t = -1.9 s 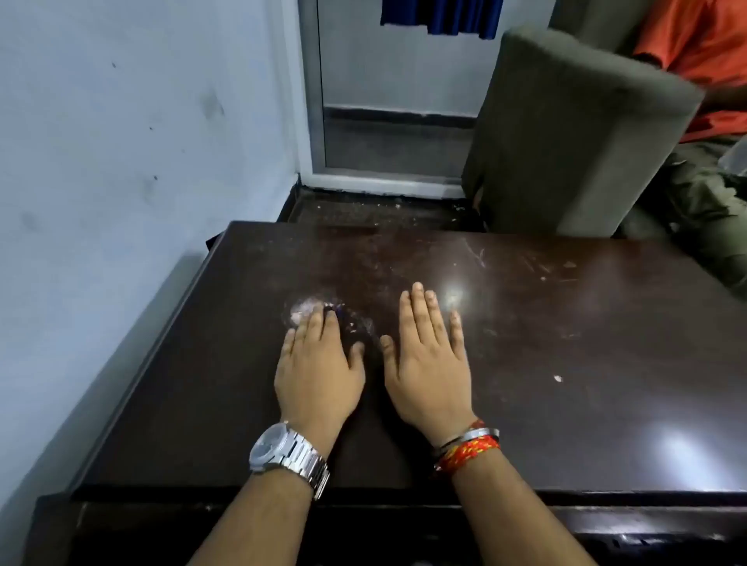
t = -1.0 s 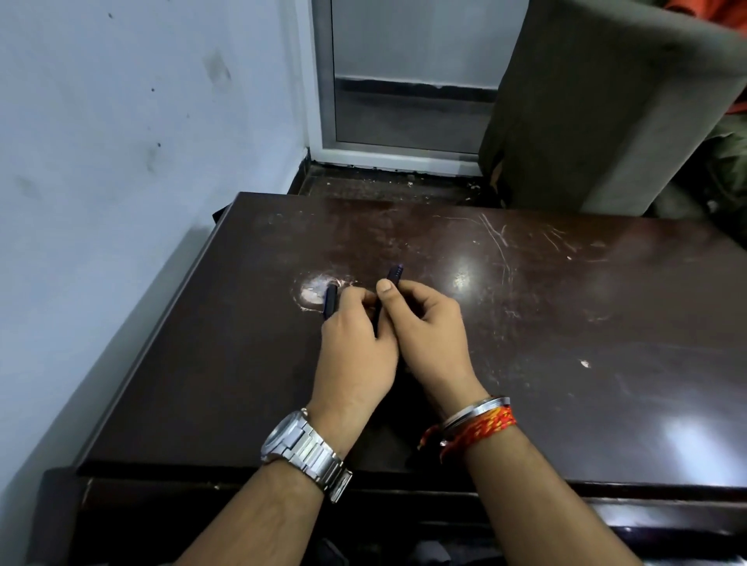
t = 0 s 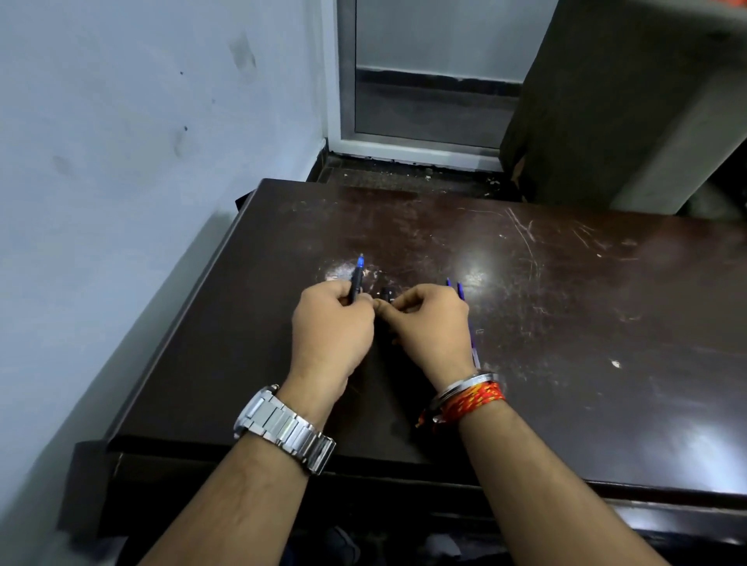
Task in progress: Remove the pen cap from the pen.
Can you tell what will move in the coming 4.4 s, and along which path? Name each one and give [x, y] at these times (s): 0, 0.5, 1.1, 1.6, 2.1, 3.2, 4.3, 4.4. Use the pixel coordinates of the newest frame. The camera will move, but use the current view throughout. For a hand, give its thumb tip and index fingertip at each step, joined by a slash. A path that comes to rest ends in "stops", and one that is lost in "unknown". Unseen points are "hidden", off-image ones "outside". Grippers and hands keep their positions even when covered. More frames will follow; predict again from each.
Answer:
black pen barrel: [354, 292] [374, 294] [393, 298] stops
black pen grip with blue tip: [360, 266] [379, 270] [400, 260] [404, 258] stops
left hand: [363, 292]/[374, 301] [387, 297]/[382, 294] [404, 297]/[397, 297] [405, 293]/[403, 283] [403, 290]/[403, 288] [408, 292]/[407, 294] [407, 297]/[404, 292] [407, 296]/[399, 289]
right hand: [375, 297]/[393, 310] [395, 268]/[392, 292] [384, 268]/[385, 284] [400, 267]/[400, 252] [394, 258]/[401, 250] [396, 260]/[403, 251] [403, 265]/[407, 255] [399, 262]/[409, 254]

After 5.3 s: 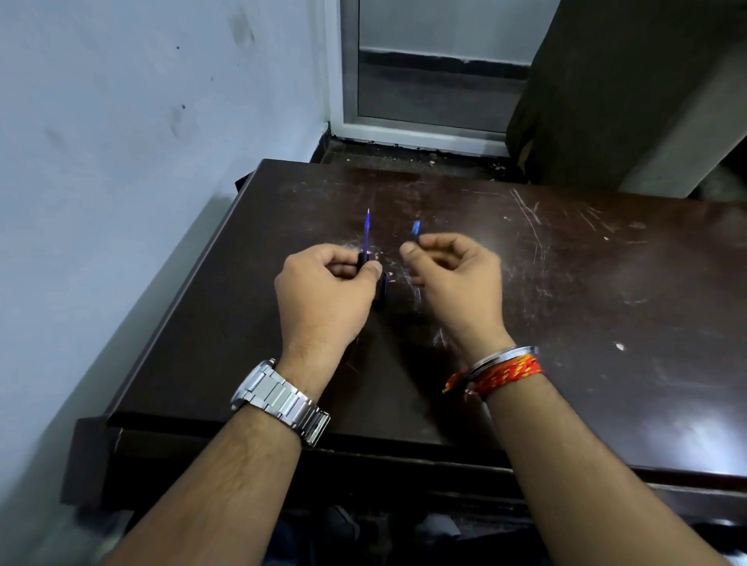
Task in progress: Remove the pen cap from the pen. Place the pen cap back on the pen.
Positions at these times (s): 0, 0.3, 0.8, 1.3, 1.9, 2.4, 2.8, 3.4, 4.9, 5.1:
black pen barrel: [363, 261] [363, 263] [373, 270] [385, 275] [355, 274] [356, 272] [357, 272] [357, 251] [415, 319] [414, 276]
black pen grip with blue tip: [416, 232] [395, 274] [392, 286] stops
blue ink refill: [366, 233] [364, 237] [377, 244] [393, 244] [405, 243] [368, 275] [371, 284] [368, 325] stops
blue ink refill: hidden hidden hidden hidden hidden hidden hidden [459, 305] [450, 226] [416, 229]
left hand: [381, 260]/[370, 263] [380, 261]/[368, 265] [392, 269]/[378, 268] [399, 276]/[393, 276] [394, 268]/[391, 284] [353, 300]/[351, 308] [375, 306]/[359, 305] [368, 254]/[383, 244] [433, 302]/[430, 290] [430, 287]/[430, 278]
right hand: [404, 245]/[415, 245] [391, 279]/[395, 285] [404, 244]/[399, 270] [385, 260]/[379, 272] [398, 244]/[395, 260] [419, 239]/[410, 263] [416, 244]/[410, 263] [463, 241]/[457, 256] [453, 214]/[444, 234] [415, 244]/[417, 263]

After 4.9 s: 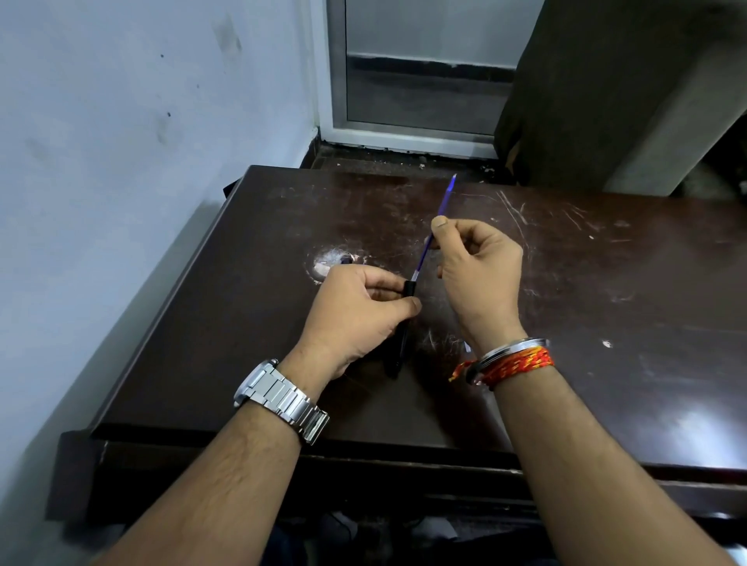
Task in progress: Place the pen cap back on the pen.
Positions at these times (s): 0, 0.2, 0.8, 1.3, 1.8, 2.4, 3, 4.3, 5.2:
black pen barrel: [403, 321] [400, 278] [360, 288] [365, 293] [380, 297] [400, 321] [387, 281] [396, 271] [393, 291]
black pen grip with blue tip: [380, 290] [380, 290] [380, 290] [386, 281] [422, 230] [428, 211] [396, 231] stops
blue ink refill: [434, 228] [401, 232] [362, 228] [368, 234] [382, 238] [416, 255] hidden hidden hidden
left hand: [421, 304]/[417, 292] [417, 290]/[416, 280] [373, 263]/[369, 255] [377, 267]/[372, 259] [390, 274]/[389, 267] [416, 299]/[419, 291] [400, 277]/[405, 268] [411, 270]/[394, 268] [412, 272]/[387, 273]
right hand: [437, 216]/[429, 236] [401, 247]/[404, 265] [397, 262]/[397, 282] [397, 286]/[400, 287] [419, 243]/[411, 260] [422, 227]/[418, 234] [397, 245]/[388, 255] [392, 243]/[390, 247] [392, 244]/[389, 248]

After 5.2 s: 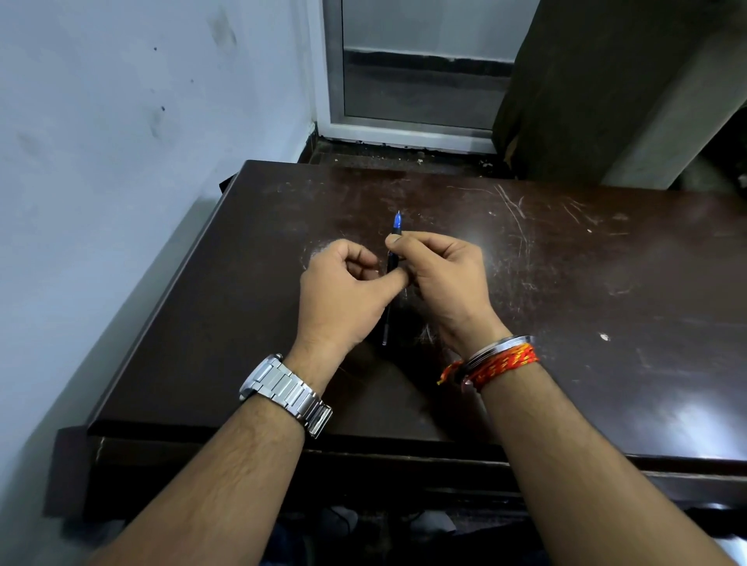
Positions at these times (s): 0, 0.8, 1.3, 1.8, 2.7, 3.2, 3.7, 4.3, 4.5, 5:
black pen barrel: [390, 286] [392, 282] [392, 275] [342, 250] [354, 259] [400, 310] [403, 309] [402, 307] [398, 301] [393, 297]
black pen cap with blue clip: hidden hidden hidden [365, 287] [392, 279] [428, 216] [430, 214] [423, 214] [412, 222] [401, 236]
black pen grip with blue tip: [397, 228] [397, 230] [398, 232] [344, 219] [355, 226] [410, 250] [416, 252] [415, 251] hidden hidden
left hand: [409, 266]/[384, 268] [406, 271]/[400, 269] [401, 272]/[399, 267] [351, 249]/[353, 255] [367, 257]/[364, 263] [419, 292]/[411, 287] [423, 294]/[416, 290] [422, 291]/[415, 291] [415, 280]/[411, 283] [406, 271]/[408, 275]
right hand: [388, 238]/[385, 243] [389, 243]/[385, 246] [384, 246]/[383, 253] [394, 252]/[388, 252] [393, 286]/[400, 288] [431, 226]/[430, 217] [432, 227]/[427, 217] [423, 230]/[414, 220] [408, 237]/[399, 226] [405, 247]/[394, 202]

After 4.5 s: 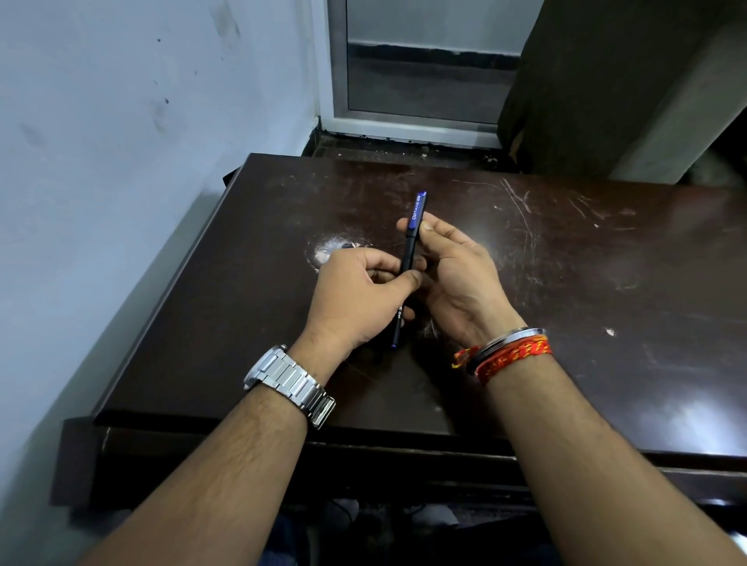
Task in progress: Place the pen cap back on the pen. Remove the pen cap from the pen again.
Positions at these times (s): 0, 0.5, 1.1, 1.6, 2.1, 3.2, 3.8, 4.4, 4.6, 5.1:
black pen barrel: [403, 294] [397, 290] [393, 300] [434, 298] [447, 306] hidden hidden hidden hidden hidden
black pen cap with blue clip: [417, 215] [406, 228] [399, 233] [436, 242] [447, 260] hidden hidden hidden hidden hidden
black pen barrel: hidden hidden hidden hidden hidden [366, 250] [396, 250] [399, 261] [382, 266] [377, 263]
black pen cap: hidden hidden hidden hidden [347, 253] [370, 230] [414, 218] [426, 218] [469, 210] [430, 267]
left hand: [419, 273]/[416, 276] [411, 264]/[413, 268] [393, 270]/[400, 284] [401, 257]/[385, 268] [364, 271]/[363, 275] [371, 248]/[371, 264] [398, 244]/[395, 253] [413, 244]/[398, 286] [401, 251]/[387, 290] [378, 259]/[384, 288]
right hand: [412, 230]/[404, 219] [410, 240]/[399, 195] [380, 247]/[393, 207] [426, 250]/[433, 261] [439, 266]/[453, 277] [401, 229]/[402, 253] [395, 227]/[388, 254] [415, 218]/[408, 256] [456, 206]/[444, 247] [426, 271]/[438, 281]

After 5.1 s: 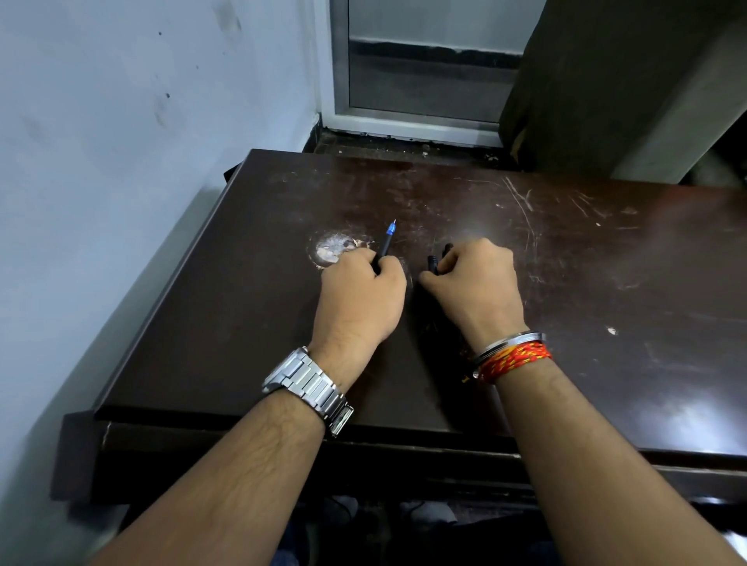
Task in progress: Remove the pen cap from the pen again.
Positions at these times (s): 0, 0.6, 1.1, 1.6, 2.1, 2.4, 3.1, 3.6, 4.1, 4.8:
black pen barrel: [379, 260] [399, 272] [402, 264] [397, 268] [401, 264] [399, 268] [401, 263] [401, 270] [397, 269] [384, 263]
black pen grip with blue tip: [389, 236] [414, 232] [416, 225] [413, 222] [412, 225] [412, 223] [413, 223] [417, 225] [467, 204] [425, 268]
left hand: [380, 256]/[386, 285] [410, 266]/[405, 281] [409, 262]/[408, 285] [407, 261]/[404, 282] [410, 260]/[408, 284] [410, 259]/[408, 280] [409, 260]/[406, 287] [413, 262]/[411, 281] [412, 265]/[409, 279] [396, 256]/[392, 273]
right hand: [428, 269]/[440, 279] [395, 229]/[405, 252] [398, 225]/[405, 238] [400, 224]/[414, 217] [413, 225]/[420, 208] [408, 220]/[416, 209] [411, 221]/[424, 211] [418, 225]/[424, 213] [472, 206]/[470, 200] [417, 269]/[429, 274]

